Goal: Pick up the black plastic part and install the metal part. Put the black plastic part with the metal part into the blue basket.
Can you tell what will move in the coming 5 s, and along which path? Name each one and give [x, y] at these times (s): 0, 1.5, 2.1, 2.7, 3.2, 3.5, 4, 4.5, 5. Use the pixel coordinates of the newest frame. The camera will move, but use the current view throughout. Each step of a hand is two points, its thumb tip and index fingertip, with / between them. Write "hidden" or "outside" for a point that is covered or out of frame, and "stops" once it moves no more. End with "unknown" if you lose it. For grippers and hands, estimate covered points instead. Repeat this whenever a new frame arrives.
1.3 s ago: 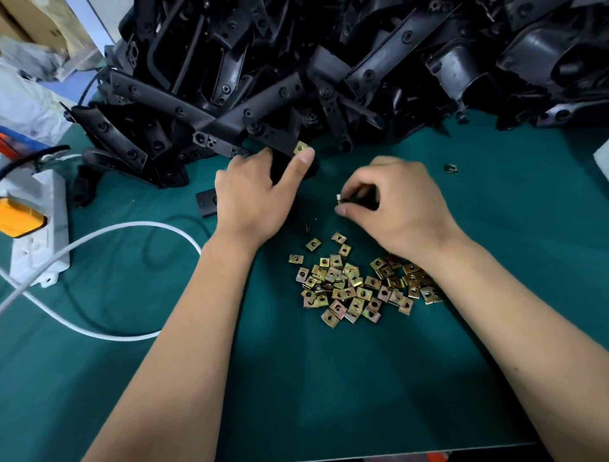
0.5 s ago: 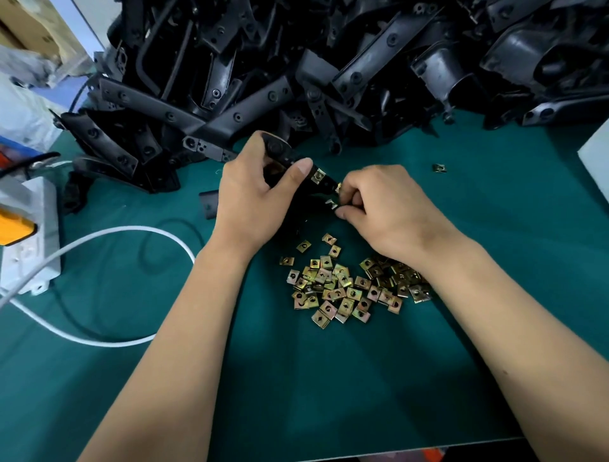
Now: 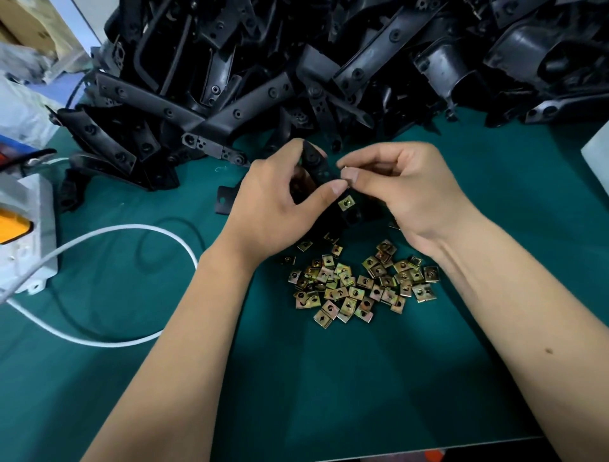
black plastic bracket: [319, 179] [324, 184] [324, 183] [538, 145] outside outside outside hidden hidden
brass clip nut: [346, 203] [357, 190] [356, 190] [549, 157] hidden hidden hidden hidden hidden
brass clip nut: [344, 171] [334, 164] [329, 168] [518, 120] hidden hidden hidden hidden hidden
left hand: [341, 178]/[319, 169] [352, 169]/[315, 154] [355, 171]/[311, 160] [558, 114]/[474, 126] outside outside outside outside [276, 168]/[248, 155]
right hand: [344, 177]/[342, 166] [356, 153]/[342, 152] [349, 154]/[336, 169] [524, 178]/[538, 107] outside outside outside outside [288, 268]/[307, 245]

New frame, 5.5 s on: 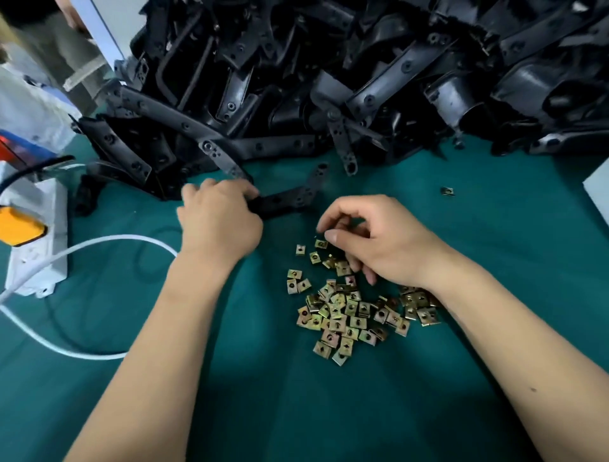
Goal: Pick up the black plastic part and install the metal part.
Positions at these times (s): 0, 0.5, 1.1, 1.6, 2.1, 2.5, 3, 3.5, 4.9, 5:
black plastic bracket: [276, 200] [299, 203] [308, 195] [314, 205] [320, 211] [323, 211] [322, 212] [323, 209] stops
left hand: [238, 217]/[256, 187] [318, 203]/[309, 167] [317, 194]/[316, 157] [319, 189]/[323, 174] [320, 188]/[324, 178] [324, 189]/[328, 176] [325, 188]/[328, 174] [325, 185]/[328, 168] [344, 228]/[336, 181] [345, 222]/[335, 174]
right hand: [329, 233]/[325, 234] [315, 261]/[324, 263] [351, 195]/[347, 187] [354, 197]/[338, 185] [347, 197]/[344, 198] [354, 189]/[352, 202] [357, 181]/[356, 195] [352, 185]/[352, 202] [346, 202]/[355, 214] [346, 195]/[354, 210]

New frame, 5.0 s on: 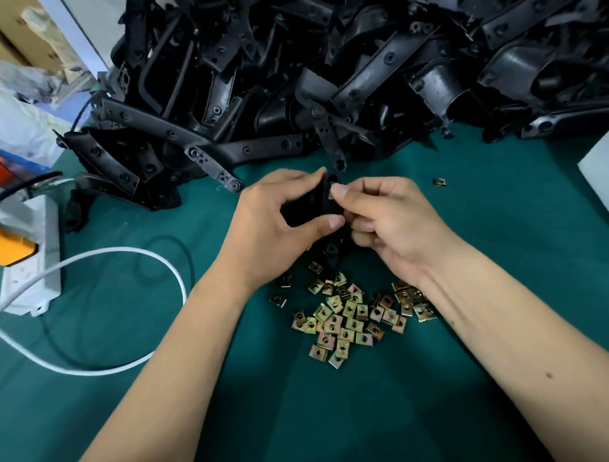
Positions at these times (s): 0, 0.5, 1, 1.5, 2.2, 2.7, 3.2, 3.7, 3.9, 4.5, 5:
black plastic bracket: [310, 206] [290, 191] [287, 207] [281, 210] [288, 194] [290, 194] [305, 203] [296, 196] [309, 193] [278, 235] [287, 225]
brass clip nut: [333, 192] [305, 181] [298, 192] [293, 189] [303, 171] [305, 172] [318, 181] [306, 175] [318, 173] hidden hidden
brass clip nut: hidden hidden hidden [314, 253] [320, 202] [322, 203] [322, 213] [317, 203] [330, 203] [318, 204] [330, 179]
left hand: [335, 221]/[322, 174] [314, 201]/[285, 155] [324, 224]/[289, 167] [307, 248]/[283, 164] [324, 241]/[293, 144] [326, 241]/[295, 144] [339, 252]/[306, 149] [323, 226]/[287, 148] [325, 223]/[299, 146] [297, 185]/[298, 170] [303, 158]/[301, 142]
right hand: [334, 194]/[343, 209] [340, 200]/[347, 211] [332, 222]/[335, 225] [308, 255]/[307, 243] [328, 203]/[325, 201] [330, 205]/[329, 203] [326, 213]/[336, 190] [303, 205]/[314, 178] [305, 202]/[320, 177] [300, 209]/[312, 176] [311, 189]/[321, 164]

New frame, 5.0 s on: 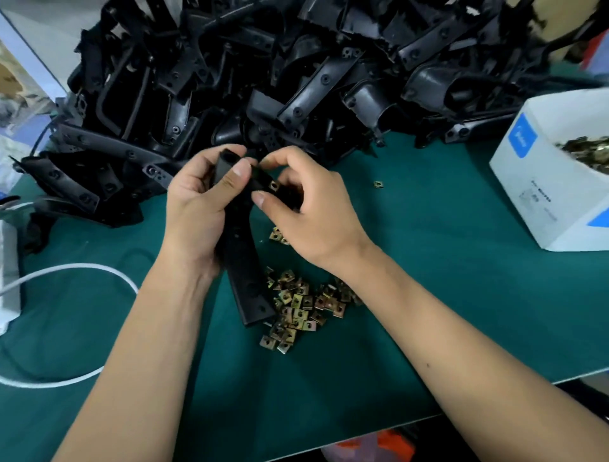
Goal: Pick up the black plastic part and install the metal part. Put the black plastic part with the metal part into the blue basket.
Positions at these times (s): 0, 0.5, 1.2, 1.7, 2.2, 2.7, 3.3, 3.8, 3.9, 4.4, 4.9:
black plastic bracket: [240, 229] outside outside outside hidden hidden hidden hidden hidden hidden hidden
black plastic bracket: [209, 152] [209, 152] [209, 152] [209, 152] [209, 152] [209, 152] [231, 209] [197, 186] [196, 186] [260, 233] [273, 249]
brass clip nut: hidden hidden hidden hidden hidden hidden [276, 223] [285, 205] [287, 202] [297, 183] [300, 181]
left hand: [248, 168]/[246, 154] outside outside outside [490, 162]/[511, 157] [212, 187]/[191, 168] [197, 167]/[172, 188] [163, 153]/[181, 166] [167, 153]/[197, 160] [247, 197]/[240, 187] [271, 234]/[276, 208]
right hand: [257, 195]/[265, 172] outside outside outside [491, 174]/[482, 174] [226, 247]/[251, 213] [277, 217]/[270, 218] [279, 209]/[282, 202] [280, 202]/[285, 198] [301, 192]/[293, 184] [304, 184]/[300, 186]

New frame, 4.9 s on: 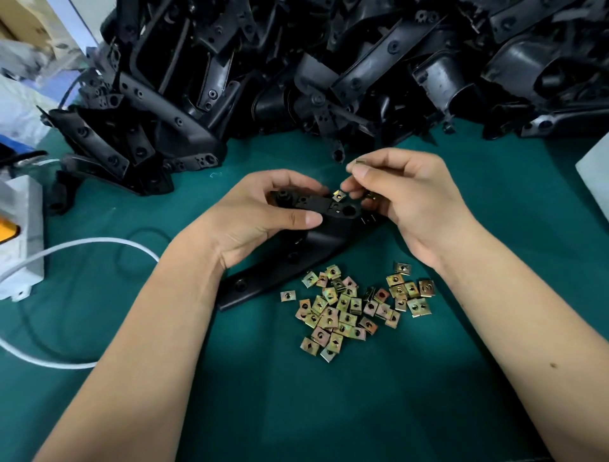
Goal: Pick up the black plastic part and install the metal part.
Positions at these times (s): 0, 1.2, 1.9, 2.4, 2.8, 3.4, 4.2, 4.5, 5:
black plastic bracket: [306, 238] [309, 230] [311, 234] [312, 241] [315, 243] [306, 231] [304, 227] stops
brass clip nut: [353, 166] [347, 168] [336, 180] [330, 195] [330, 200] [310, 189] [307, 189] stops
brass clip nut: hidden hidden hidden hidden hidden hidden [352, 185] [348, 189] [340, 195]
left hand: [315, 225]/[320, 194] [316, 201]/[303, 198] [320, 211]/[316, 210] [319, 215]/[324, 211] [327, 219]/[325, 208] [319, 202]/[320, 182] [325, 209]/[313, 189] [323, 219]/[304, 192] [322, 219]/[303, 192]
right hand: [358, 170]/[352, 172] [351, 172]/[340, 170] [341, 187]/[340, 175] [338, 193]/[330, 188] [336, 198]/[327, 186] [383, 154]/[377, 147] [348, 180]/[357, 182] [333, 191]/[341, 193] [335, 186]/[347, 193]

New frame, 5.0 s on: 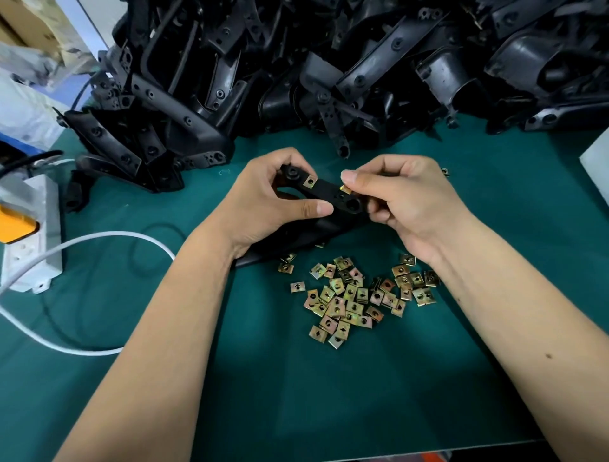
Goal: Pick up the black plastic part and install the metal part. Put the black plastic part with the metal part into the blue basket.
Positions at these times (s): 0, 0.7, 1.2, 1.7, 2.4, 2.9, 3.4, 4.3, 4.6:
black plastic bracket: [309, 221] [311, 220] [306, 220] [306, 221] outside outside outside hidden hidden
brass clip nut: [310, 181] [311, 178] [308, 180] [309, 182] outside hidden hidden hidden hidden
brass clip nut: [346, 189] [343, 188] [340, 188] [341, 190] outside hidden hidden hidden hidden
left hand: [329, 212]/[311, 187] [335, 202]/[312, 187] [325, 197]/[313, 180] [327, 200]/[309, 186] outside/[554, 161] outside outside [297, 172]/[299, 150] [223, 180]/[205, 149]
right hand: [341, 180]/[353, 186] [344, 169]/[352, 195] [329, 205]/[335, 193] [330, 209]/[340, 197] outside outside outside [323, 233]/[338, 214] [311, 235]/[301, 238]

